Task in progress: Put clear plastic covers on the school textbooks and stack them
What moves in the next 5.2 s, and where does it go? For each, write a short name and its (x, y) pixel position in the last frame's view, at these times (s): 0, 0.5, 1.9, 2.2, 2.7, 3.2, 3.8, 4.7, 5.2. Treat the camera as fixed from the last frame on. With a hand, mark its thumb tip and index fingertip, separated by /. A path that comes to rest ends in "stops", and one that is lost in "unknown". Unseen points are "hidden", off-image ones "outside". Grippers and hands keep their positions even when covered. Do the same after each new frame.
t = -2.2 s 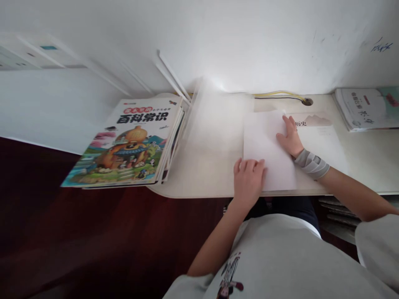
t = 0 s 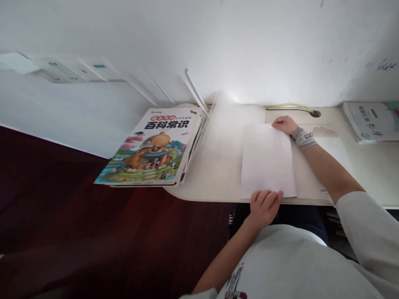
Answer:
pink history textbook in clear cover: (291, 161) (290, 162) (290, 166) (303, 164) (320, 163) (320, 161) (307, 175) (317, 169) (311, 173)
left hand: (279, 197)/(283, 194) (276, 199)/(281, 197) (235, 152)/(249, 154) unknown
right hand: (273, 125)/(273, 126) (270, 124)/(267, 124) (298, 167)/(292, 152) unknown

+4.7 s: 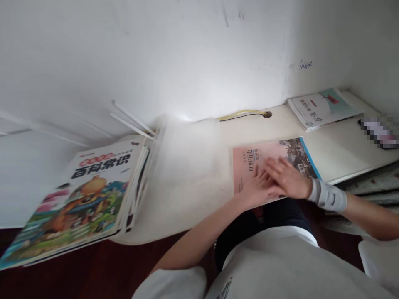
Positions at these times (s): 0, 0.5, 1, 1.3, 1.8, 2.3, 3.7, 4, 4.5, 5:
pink history textbook in clear cover: (274, 166) (274, 170) (275, 168) (276, 168) (275, 169) (276, 168) (275, 169) (276, 170) (275, 171) (292, 178)
left hand: (282, 194)/(281, 172) (247, 166)/(236, 153) (236, 147)/(234, 142) (238, 146)/(232, 140) (237, 141)/(233, 149) (268, 138)/(268, 144) (257, 149)/(259, 143) (272, 142)/(271, 145) (270, 143)/(270, 144) (284, 146)/(280, 150)
right hand: (267, 189)/(261, 164) (302, 165)/(302, 150) (296, 139)/(295, 130) (271, 139)/(271, 141) (273, 137)/(278, 140) (279, 135)/(284, 139) (318, 161)/(319, 153) (325, 185)/(319, 193) (321, 181)/(317, 186) (333, 185)/(329, 179)

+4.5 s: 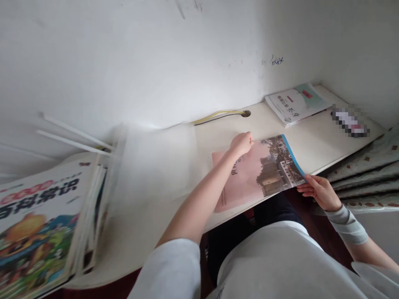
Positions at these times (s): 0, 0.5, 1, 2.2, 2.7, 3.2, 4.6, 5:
pink history textbook in clear cover: (258, 173) (274, 179) (281, 155) (298, 102) stops
clear plastic book cover: hidden hidden hidden hidden hidden hidden (179, 197) (188, 195)
left hand: (251, 143)/(253, 145) (266, 145)/(263, 150) (264, 121)/(261, 130) (227, 150)/(231, 150) (206, 188)/(212, 187) (101, 212)/(68, 205) (155, 251)/(140, 245) (229, 222)/(214, 206)
right hand: (304, 176)/(301, 181) (315, 179)/(311, 172) (315, 161)/(308, 157) (312, 106)/(311, 101) (317, 99)/(313, 102) unknown

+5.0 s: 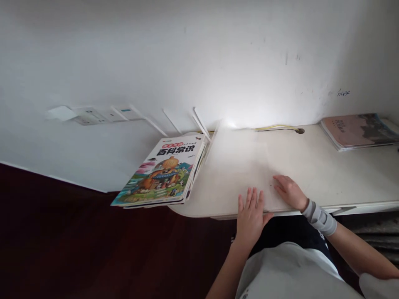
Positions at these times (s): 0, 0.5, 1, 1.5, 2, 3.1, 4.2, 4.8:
cartoon encyclopedia book with white back: (164, 171) (164, 171) (164, 171) (164, 171) (164, 171) (206, 128) (252, 174) (253, 172)
clear plastic book cover: (244, 179) (242, 183) (268, 171) (268, 172) (276, 170) (296, 166) stops
left hand: (271, 212)/(263, 193) (255, 204)/(261, 201) (220, 200)/(219, 203) (265, 209)/(265, 192) (274, 196)/(271, 178) (189, 155)/(179, 146) (232, 186)/(227, 183) (231, 185)/(227, 181)
right hand: (276, 186)/(272, 180) (286, 195)/(283, 184) (320, 208)/(318, 188) (298, 214)/(292, 194) (307, 207)/(303, 187) (292, 196)/(288, 183) (282, 201)/(279, 185) (273, 202)/(272, 190)

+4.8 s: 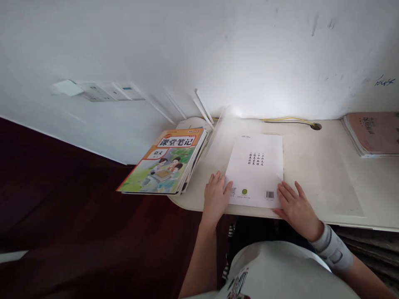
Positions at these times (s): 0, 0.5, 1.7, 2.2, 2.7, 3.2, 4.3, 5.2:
cartoon encyclopedia book with white back: (256, 169) (256, 170) (253, 170) (263, 167) (262, 167) (269, 168) stops
clear plastic book cover: (305, 173) (305, 173) (305, 173) (305, 173) (305, 173) (305, 173) (305, 173) (330, 168)
left hand: (230, 182)/(227, 176) (233, 190)/(245, 166) (252, 196)/(251, 166) (284, 193)/(295, 174) (266, 193)/(276, 173) (306, 200)/(315, 189) (303, 197)/(308, 186) (311, 196)/(317, 186)
right hand: (274, 207)/(274, 193) (255, 207)/(256, 190) (264, 195)/(263, 195) (302, 196)/(298, 201) (315, 191)/(321, 179) (329, 190)/(327, 175) (323, 193)/(326, 181) (335, 193)/(333, 181)

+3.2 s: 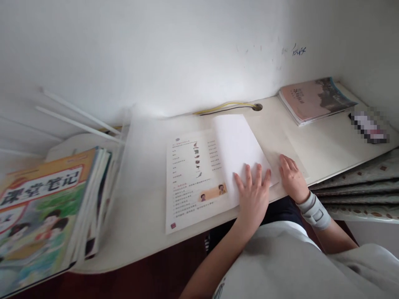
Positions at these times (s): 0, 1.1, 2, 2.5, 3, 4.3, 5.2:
cartoon encyclopedia book with white back: (215, 170) (216, 170) (217, 169) (220, 169) (225, 168) (230, 170) (230, 171)
left hand: (264, 186)/(269, 172) (260, 185)/(264, 172) (268, 180)/(271, 168) (274, 172)/(276, 161) (279, 178)/(283, 165) (281, 190)/(279, 178) (254, 124)/(252, 124)
right hand: (282, 169)/(277, 155) (278, 172)/(278, 161) (287, 169)/(283, 158) (291, 168)/(284, 157) (293, 167)/(291, 157) (275, 159)/(272, 148) (269, 151)/(270, 140)

